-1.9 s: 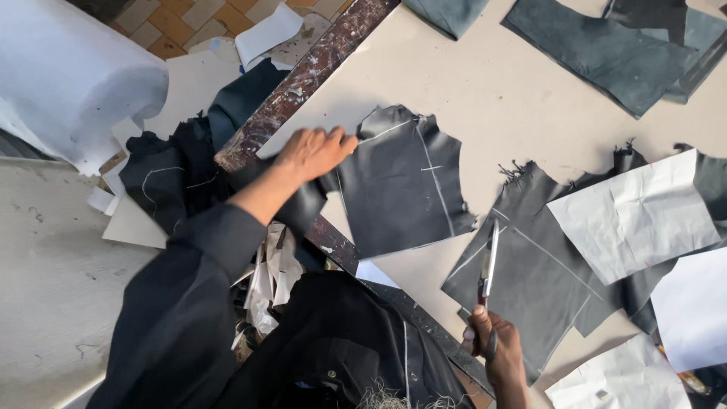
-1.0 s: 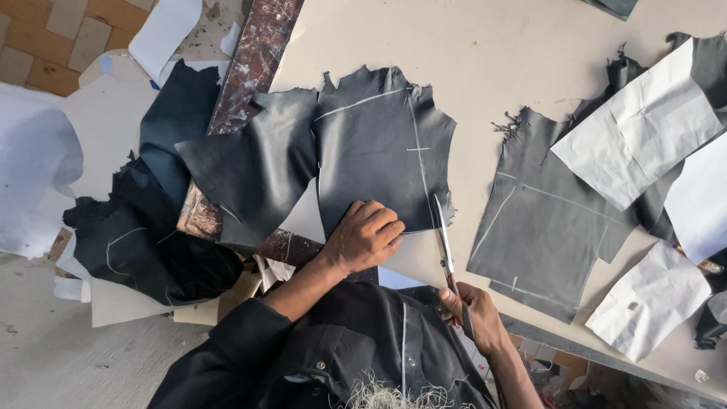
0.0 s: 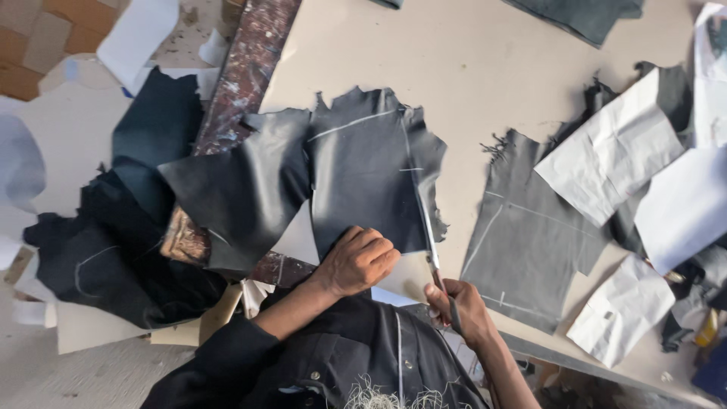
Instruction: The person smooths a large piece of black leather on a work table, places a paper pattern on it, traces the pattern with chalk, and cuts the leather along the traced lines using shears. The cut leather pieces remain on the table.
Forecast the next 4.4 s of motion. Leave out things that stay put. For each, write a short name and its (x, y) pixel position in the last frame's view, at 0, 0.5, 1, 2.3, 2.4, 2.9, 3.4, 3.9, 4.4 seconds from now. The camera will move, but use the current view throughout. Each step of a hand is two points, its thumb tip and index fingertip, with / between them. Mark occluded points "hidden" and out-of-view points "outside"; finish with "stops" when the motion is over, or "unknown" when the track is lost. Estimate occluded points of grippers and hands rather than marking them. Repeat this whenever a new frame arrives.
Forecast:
metal shears with red handles: (435, 264) (428, 240) (422, 213) (446, 206) (470, 216) (386, 287) (356, 274) (335, 251) (371, 255)
chalk-marked black leather panel: (363, 182) (362, 180) (358, 184) (362, 185) (368, 190) (367, 201) (368, 199) (359, 194) (362, 186)
ragged black leather offcut: (239, 191) (234, 190) (230, 194) (240, 198) (232, 203) (227, 196) (228, 200) (226, 193) (214, 173)
narrow black leather scrap: (427, 159) (427, 159) (427, 159) (442, 177) (451, 203) (434, 182) stops
left hand: (390, 255)/(383, 259) (390, 256)/(386, 255) (386, 255)/(383, 255) (392, 254)/(390, 248) (407, 257)/(403, 251) (248, 222)/(234, 203) (223, 218)/(204, 202) (215, 217)/(198, 199) (261, 197)/(236, 157)
right hand: (421, 283)/(427, 305) (415, 254)/(425, 278) (410, 225)/(424, 250) (441, 219)/(437, 245) (462, 226)/(455, 249) (407, 303)/(407, 324) (373, 276)/(368, 307) (328, 262)/(345, 287) (356, 277)/(375, 297)

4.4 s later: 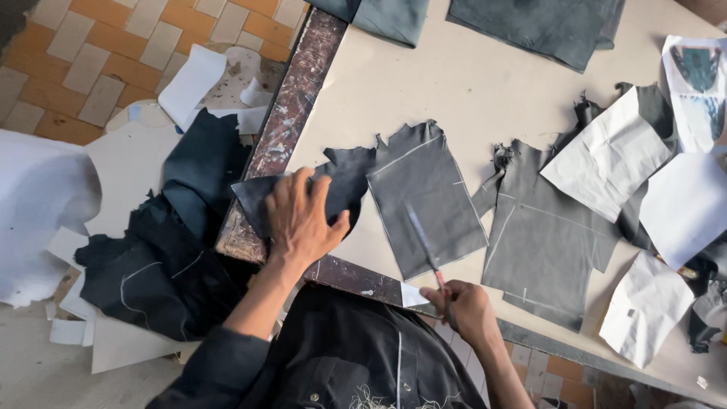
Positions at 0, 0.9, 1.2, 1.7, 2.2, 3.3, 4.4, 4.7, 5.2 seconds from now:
metal shears with red handles: (435, 268) (471, 276) (421, 310) (398, 290) (401, 268) (522, 330) (577, 305) (575, 303) (577, 286)
chalk-marked black leather panel: (427, 204) (448, 219) (449, 219) (449, 218) (449, 224) (460, 212) stops
ragged black leather offcut: (307, 193) (309, 281) (308, 283) (304, 285) (304, 287) (391, 120) stops
left hand: (342, 214)/(324, 180) (380, 274)/(378, 244) (383, 277)/(377, 263) (379, 282)/(374, 266) (380, 284)/(375, 276) (457, 186)/(467, 157) (562, 301)/(565, 305) (565, 299)/(567, 302) (569, 307)/(570, 305)
right hand: (423, 288)/(440, 309) (468, 298)/(467, 314) (430, 331)/(429, 355) (394, 307)/(393, 337) (401, 277)/(392, 303) (512, 350)/(502, 359) (579, 319)/(563, 337) (573, 316)/(559, 335) (576, 292)/(560, 312)

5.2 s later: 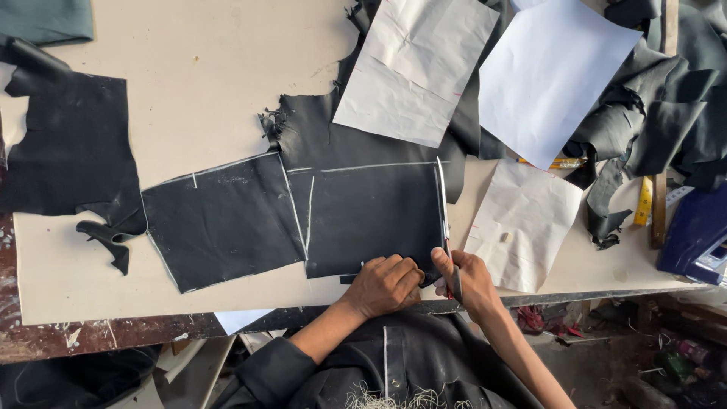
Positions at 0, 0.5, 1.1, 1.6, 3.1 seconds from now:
metal shears with red handles: (446, 236) (477, 195) (481, 151) (453, 150) (387, 170)
large chalk-marked black leather piece: (373, 191) (361, 180) (364, 181) (359, 188) (344, 198)
left hand: (416, 277)/(414, 276) (419, 274)/(406, 271) (434, 265)/(411, 269) (434, 267)/(413, 271) (432, 284)/(409, 277)
right hand: (437, 249)/(438, 272) (501, 207)/(506, 228) (496, 167)/(509, 164) (476, 172)/(492, 160) (402, 200)/(434, 180)

